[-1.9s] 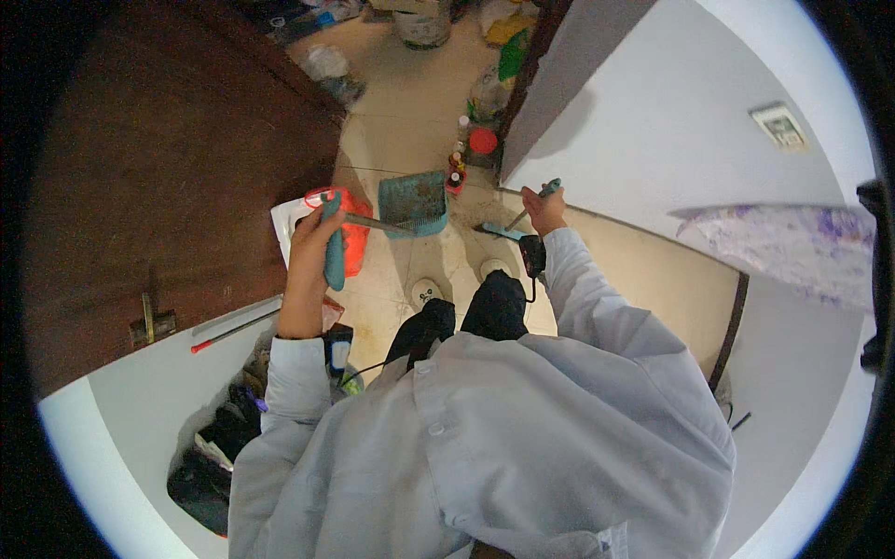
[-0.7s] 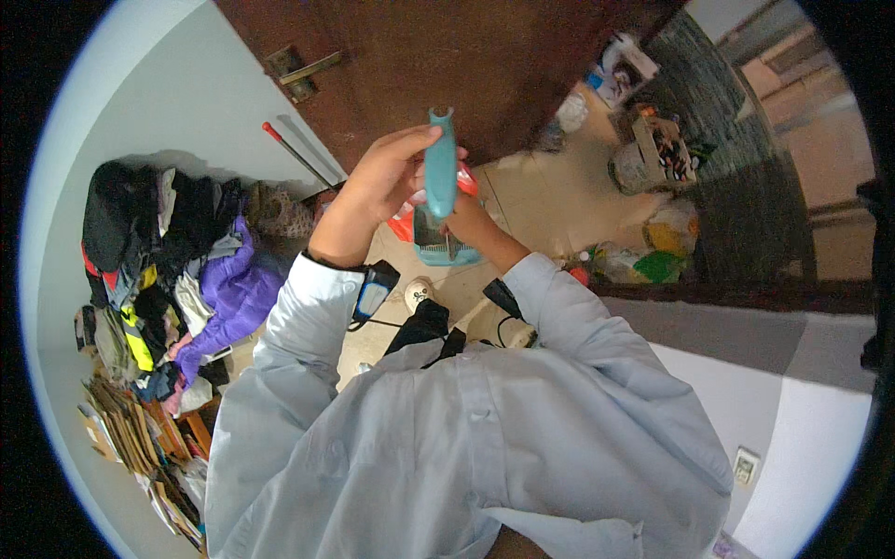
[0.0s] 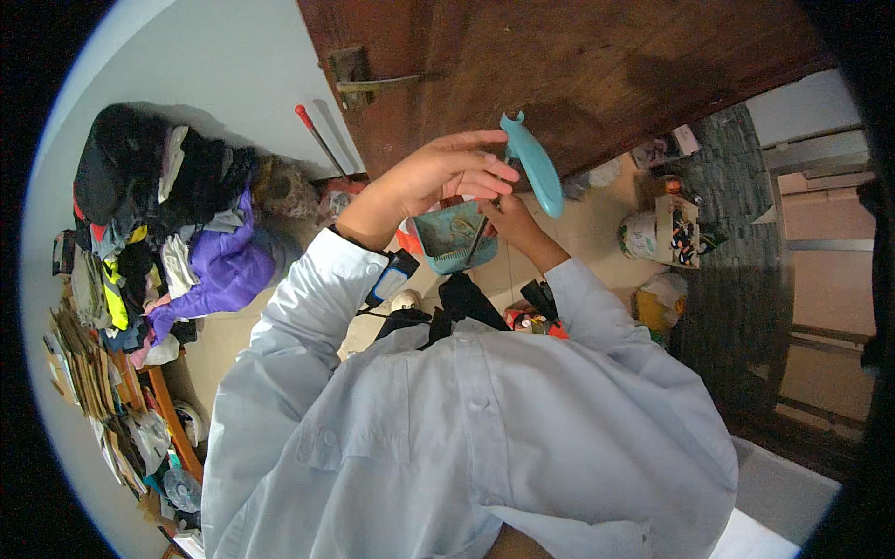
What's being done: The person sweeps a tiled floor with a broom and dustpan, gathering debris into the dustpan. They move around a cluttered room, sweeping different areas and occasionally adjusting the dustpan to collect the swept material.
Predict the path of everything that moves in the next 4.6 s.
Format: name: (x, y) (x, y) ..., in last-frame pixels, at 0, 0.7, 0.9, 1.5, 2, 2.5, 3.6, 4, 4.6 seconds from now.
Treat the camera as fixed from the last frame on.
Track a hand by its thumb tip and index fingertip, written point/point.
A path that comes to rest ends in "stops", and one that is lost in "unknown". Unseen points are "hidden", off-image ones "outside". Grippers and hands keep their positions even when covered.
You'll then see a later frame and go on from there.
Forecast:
teal long-handled dustpan: (456, 235) (466, 236) (451, 240) (438, 249) (438, 242) (433, 260) (433, 233) (441, 226) (431, 227)
left hand: (490, 158)/(506, 142) (461, 146)/(468, 121) (433, 156)/(438, 136) (357, 153)/(358, 153) (361, 180)/(355, 165) (365, 195)/(365, 186) (377, 215)/(378, 205) (402, 226)/(405, 225) (419, 213)/(410, 205)
right hand: (479, 204)/(478, 196) (457, 183)/(458, 184) (437, 185)/(442, 191) (374, 187)/(380, 172) (377, 177)/(383, 171) (368, 194)/(378, 193) (380, 162)/(395, 166) (381, 150)/(397, 151) (354, 174)/(368, 163)

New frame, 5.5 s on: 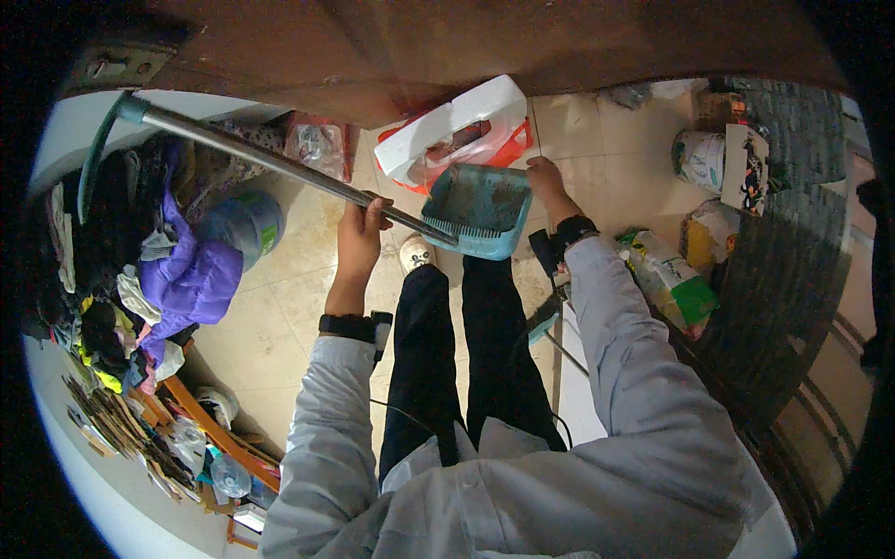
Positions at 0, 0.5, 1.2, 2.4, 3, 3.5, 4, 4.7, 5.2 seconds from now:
teal long-handled dustpan: (473, 212) (462, 198) (449, 214) (638, 492) (584, 441) (544, 457) (353, 399) (208, 302) (236, 276)
teal broom with metal handle: (551, 333) (551, 333) (551, 333) (551, 333) (557, 323) (546, 335) (428, 326) (282, 273) (231, 278)
left hand: (377, 201)/(379, 200) (378, 202)/(378, 201) (381, 224)/(381, 222) (709, 463)/(696, 429) (596, 422)/(610, 394) (507, 447)/(501, 432) (348, 382)/(357, 375) (223, 301)/(232, 295) (214, 235)/(190, 210)
right hand: (526, 168)/(525, 159) (442, 175)/(438, 165) (479, 130)/(476, 139) (552, 328)/(573, 300) (619, 385)/(625, 388) (598, 402)/(606, 392) (426, 433)/(443, 420) (234, 326)/(236, 308) (181, 289)/(191, 271)

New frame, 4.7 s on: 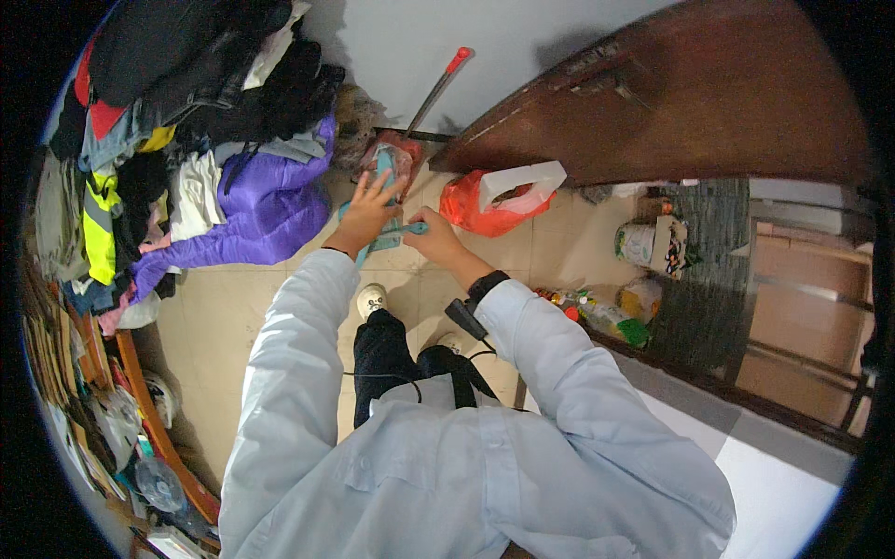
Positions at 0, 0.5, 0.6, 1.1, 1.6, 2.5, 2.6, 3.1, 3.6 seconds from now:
teal long-handled dustpan: (361, 212) (369, 212) (372, 213) (370, 213) (382, 212) (499, 245) (499, 245) hidden hidden
teal broom with metal handle: (392, 233) (368, 210) (368, 209) (376, 180) (390, 168) (485, 224) (485, 224) hidden hidden
left hand: (386, 216)/(396, 214) (367, 171)/(346, 142) (377, 180)/(373, 152) (384, 189)/(371, 155) (389, 191)/(383, 163) (644, 247)/(643, 250) (668, 264)/(662, 266) (706, 245)/(704, 244) (729, 204)/(729, 199)
right hand: (405, 234)/(413, 220) (373, 180)/(387, 175) (375, 178)/(389, 174) (376, 160)/(387, 157) (383, 164)/(398, 151) (621, 251)/(619, 240) (637, 265)/(634, 258) (691, 293)/(689, 289) (733, 252)/(729, 247)

